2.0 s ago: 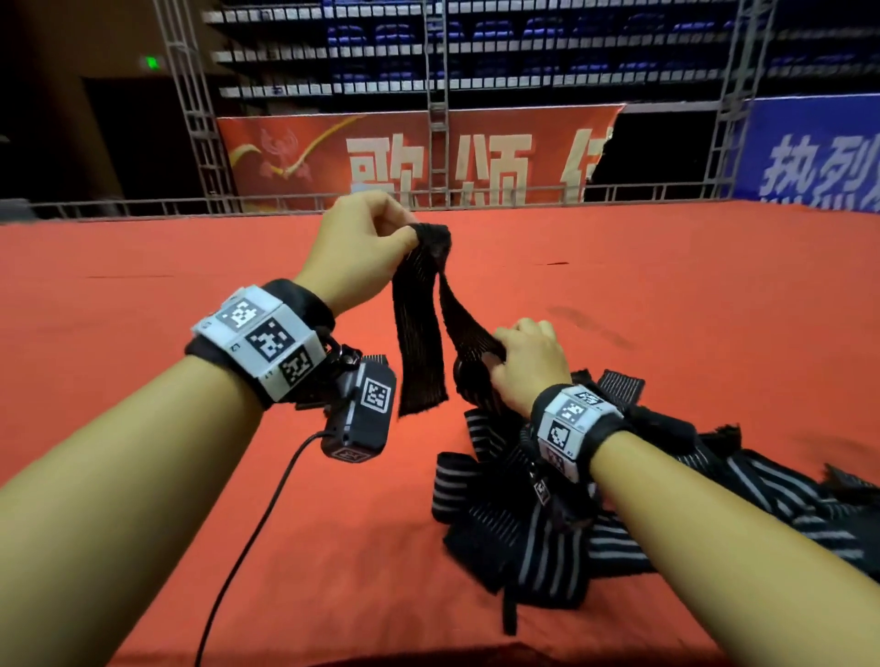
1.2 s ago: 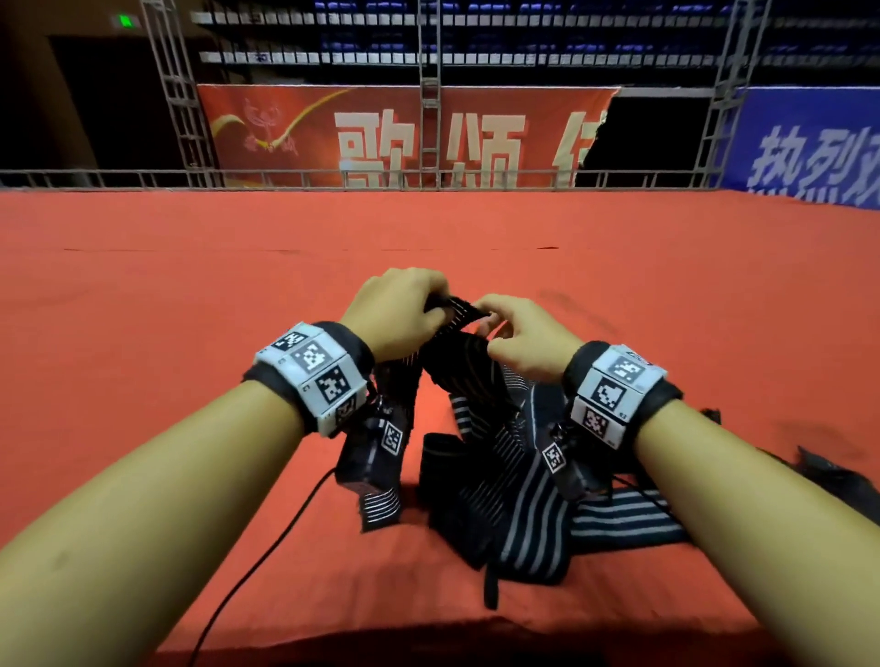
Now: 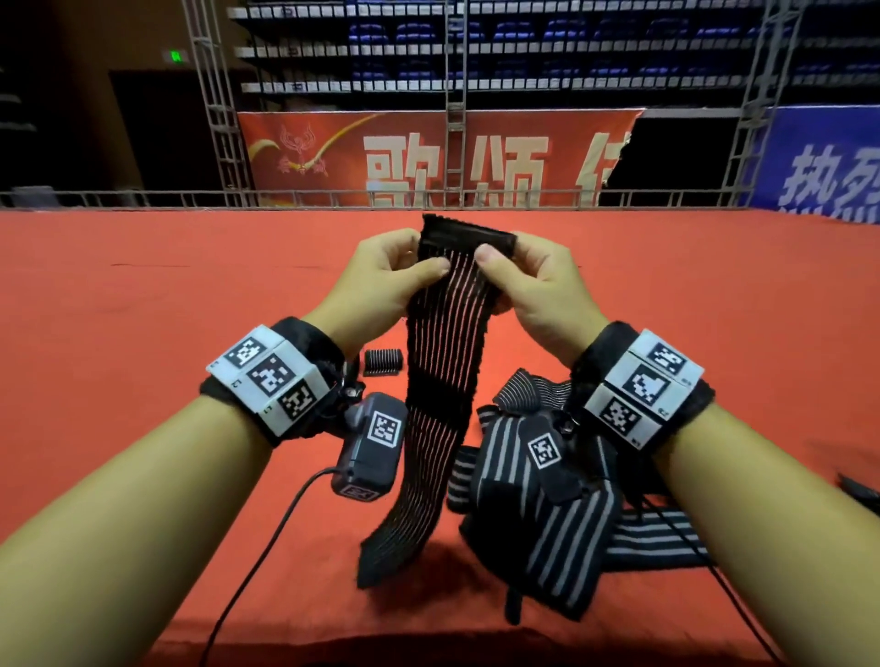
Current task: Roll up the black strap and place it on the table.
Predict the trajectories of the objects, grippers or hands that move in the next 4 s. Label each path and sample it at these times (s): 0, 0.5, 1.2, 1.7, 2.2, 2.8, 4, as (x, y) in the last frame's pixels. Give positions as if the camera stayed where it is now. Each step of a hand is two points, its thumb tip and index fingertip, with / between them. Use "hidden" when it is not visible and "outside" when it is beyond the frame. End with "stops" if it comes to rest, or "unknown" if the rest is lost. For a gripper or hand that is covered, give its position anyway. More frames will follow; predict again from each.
black strap with thin white stripes: (440, 392) (409, 422) (412, 460) (416, 459) (408, 432) (420, 453) (401, 459)
black strap with thin white stripes: hidden hidden hidden (483, 438) (526, 325) (502, 383) (474, 410)
left hand: (442, 264)/(449, 258) (405, 237)/(404, 255) (417, 320)/(415, 333) (422, 325)/(420, 339) (401, 288)/(400, 300) (446, 304)/(449, 304) (414, 311)/(414, 315)
right hand: (481, 254)/(472, 260) (470, 334)/(495, 329) (507, 536)/(504, 462) (490, 417)/(500, 422) (523, 219)/(532, 235) (501, 276)/(504, 290) (461, 378)/(496, 355)

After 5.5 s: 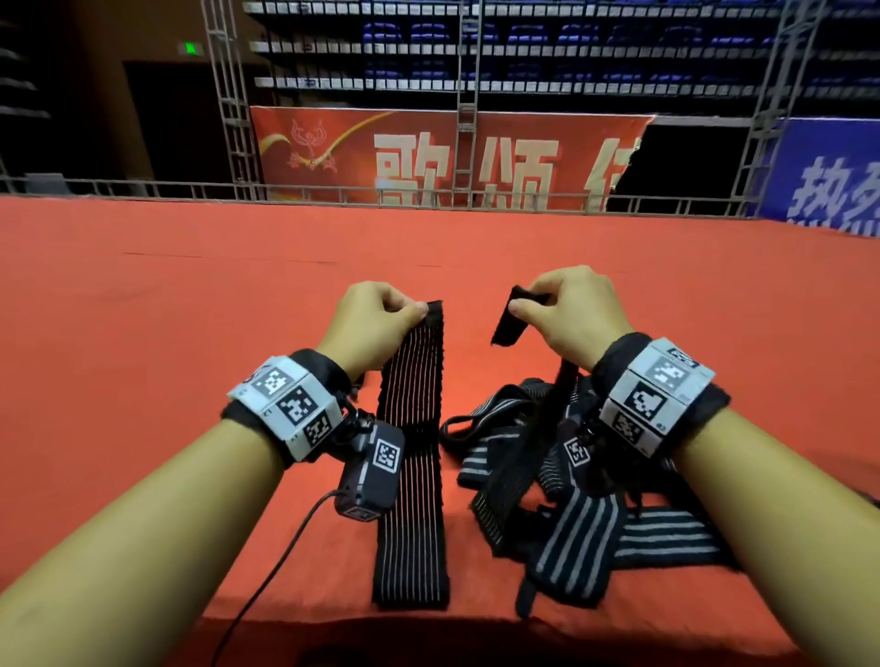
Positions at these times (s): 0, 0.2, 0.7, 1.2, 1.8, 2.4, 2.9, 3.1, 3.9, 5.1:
black strap with thin white stripes: (414, 443) (420, 445) (421, 440) (418, 424) (421, 422) (397, 351) (386, 338) (367, 332) (431, 373) (418, 401)
black strap with thin white stripes: (553, 406) (548, 400) (450, 393) (454, 342) (453, 353) (435, 323) (435, 325) (430, 336) (431, 367) (422, 393)
left hand: (423, 301)/(416, 319) (421, 302)/(415, 324) (440, 299)/(449, 305) (417, 271)/(419, 282) (431, 246)/(450, 253) (389, 193)/(397, 204) (352, 182)/(357, 196) (345, 190)/(352, 205) (403, 200)/(425, 201) (408, 196)/(427, 214)
right hand: (512, 304)/(518, 311) (516, 288)/(523, 306) (454, 328)/(457, 296) (476, 271)/(474, 273) (449, 226)/(461, 246) (479, 487)/(507, 450) (529, 501)/(527, 477) (544, 467)/(542, 467) (446, 208)/(451, 216) (455, 206)/(457, 222)

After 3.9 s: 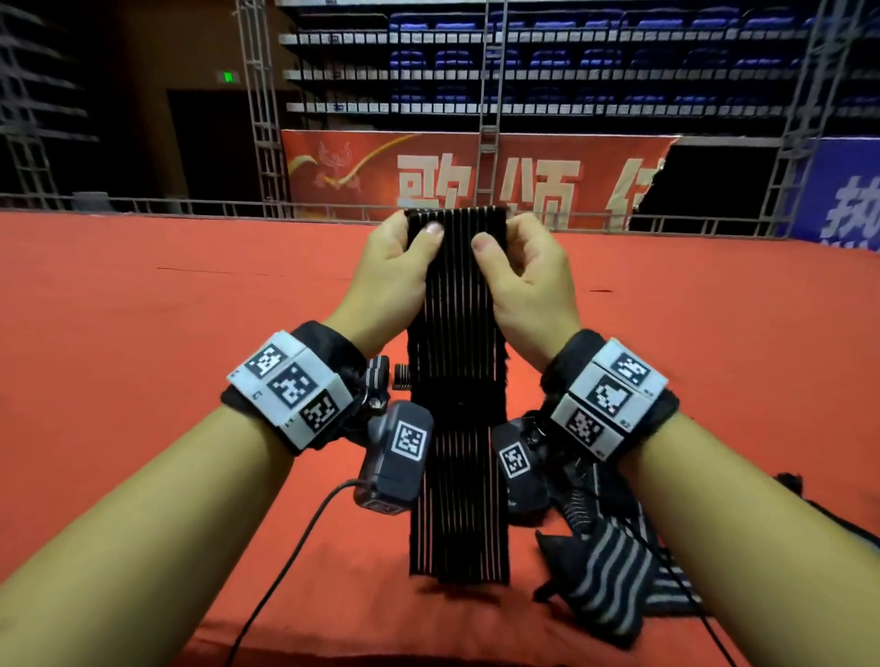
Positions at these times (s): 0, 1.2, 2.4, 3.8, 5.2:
black strap with thin white stripes: (459, 402) (447, 431) (461, 481) (463, 484) (491, 446)
black strap with thin white stripes: (459, 396) (451, 424) (461, 481) (463, 484) (491, 446)
left hand: (435, 227)/(457, 229) (442, 225)/(460, 242) (451, 333)/(449, 328) (458, 353)/(463, 347) (456, 338)/(468, 329)
right hand: (479, 237)/(483, 244) (488, 234)/(489, 251) (476, 333)/(481, 339) (479, 335)/(485, 346) (485, 331)/(487, 324)

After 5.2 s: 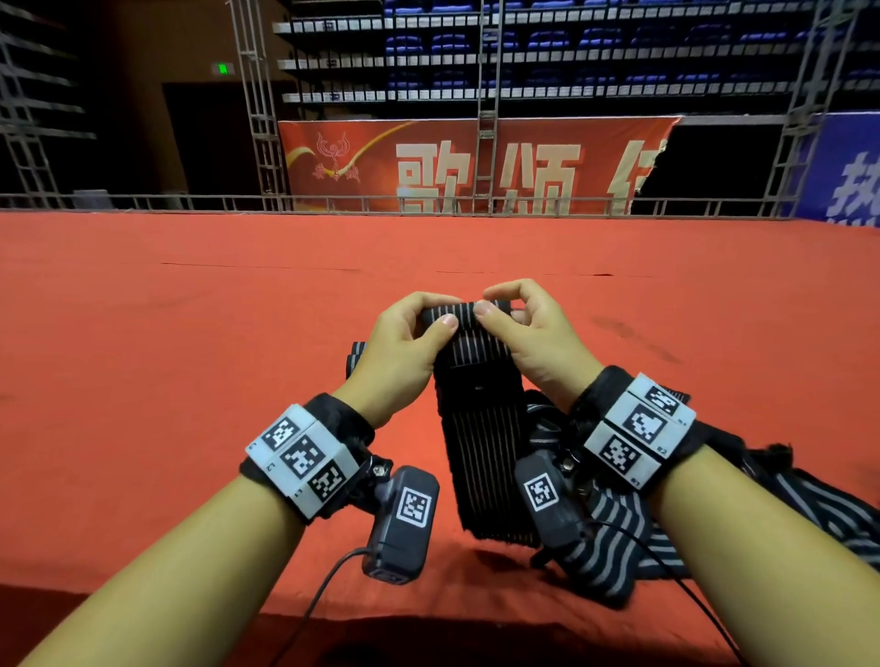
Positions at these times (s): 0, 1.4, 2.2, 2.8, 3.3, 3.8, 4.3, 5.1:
black strap with thin white stripes: (484, 419) (479, 423) (469, 409) (468, 409) (469, 414) (474, 406) (457, 407) (463, 396)
black strap with thin white stripes: (484, 419) (479, 423) (469, 409) (468, 409) (469, 414) (474, 406) (457, 407) (463, 396)
left hand: (449, 317)/(460, 308) (452, 332)/(450, 326) (458, 332)/(462, 329) (460, 340)/(464, 338) (456, 340)/(461, 339) (462, 347)/(455, 341) (454, 354)/(452, 348) (456, 356)/(454, 349)
right hand: (477, 309)/(479, 303) (474, 308)/(473, 323) (479, 321)/(479, 330) (479, 327)/(481, 344) (465, 343)/(469, 339) (474, 353)/(475, 336) (467, 349)/(471, 344) (473, 350)/(470, 347)

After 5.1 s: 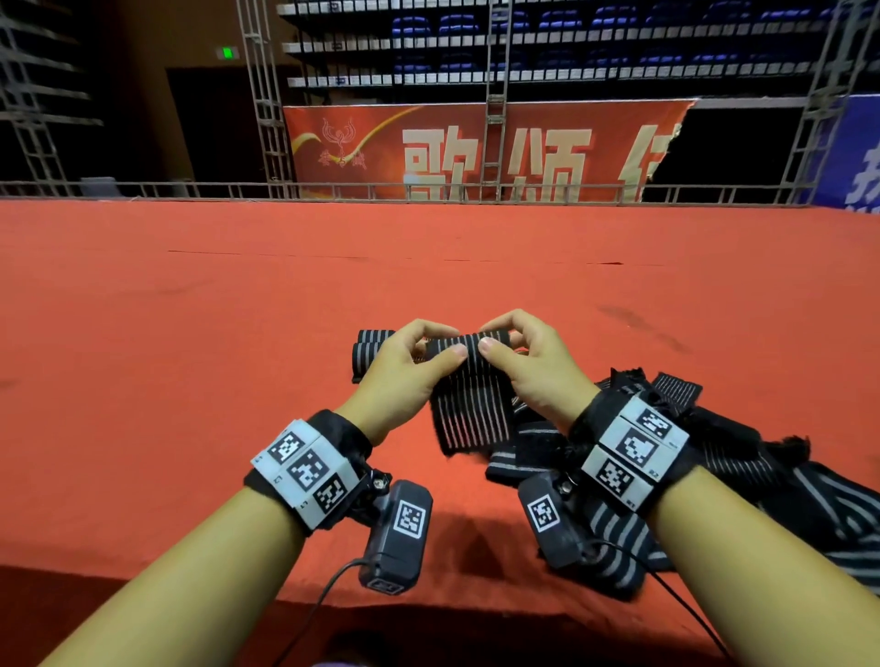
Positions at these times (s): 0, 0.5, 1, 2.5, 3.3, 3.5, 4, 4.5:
black strap with thin white stripes: (470, 385) (468, 362) (477, 366) (425, 347) (420, 358) stops
black strap with thin white stripes: (470, 385) (468, 362) (477, 366) (425, 347) (420, 358) stops
black strap with wide grey stripes: (523, 450) (523, 450) (523, 450) (523, 450) (523, 450) (523, 450) (577, 392) (599, 316)
left hand: (463, 344)/(462, 337) (464, 349)/(460, 332) (467, 371)/(469, 345) (421, 341)/(405, 341) (458, 330)/(452, 331) (490, 378)/(481, 371) (477, 408)/(476, 412) (463, 337)/(457, 347)
right hand: (481, 339)/(478, 335) (482, 328)/(484, 338) (490, 345)/(488, 353) (429, 346)/(435, 350) (461, 308)/(469, 310) (499, 337)/(507, 338) (546, 447)/(549, 417) (561, 321)/(569, 325)

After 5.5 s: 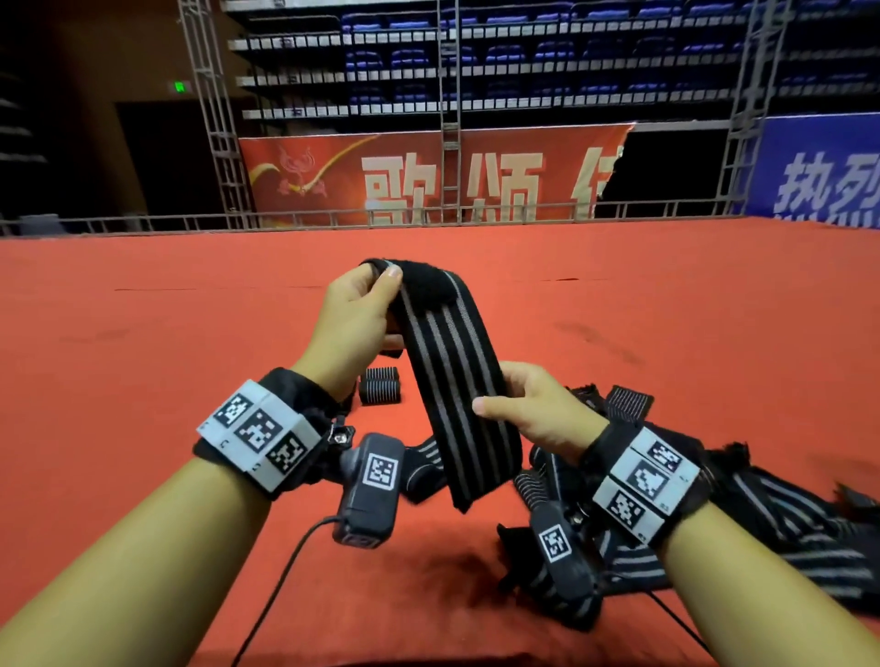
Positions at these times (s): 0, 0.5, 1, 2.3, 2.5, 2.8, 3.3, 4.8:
black strap with wide grey stripes: (457, 385) (446, 447) (433, 444) (424, 432) (397, 432) (339, 450) (383, 490) (416, 472)
left hand: (395, 271)/(414, 284) (446, 354)/(426, 379) (469, 391)/(451, 390) (350, 226)/(350, 236) (278, 173)/(285, 199) (267, 174)/(260, 222) (359, 331)/(339, 352) (408, 322)/(395, 331)
right hand: (470, 404)/(459, 389) (429, 395)/(440, 379) (451, 426)/(419, 430) (382, 311)/(391, 305) (337, 273)/(341, 283) (315, 217)/(290, 209) (377, 344)/(385, 353) (453, 387)/(452, 374)

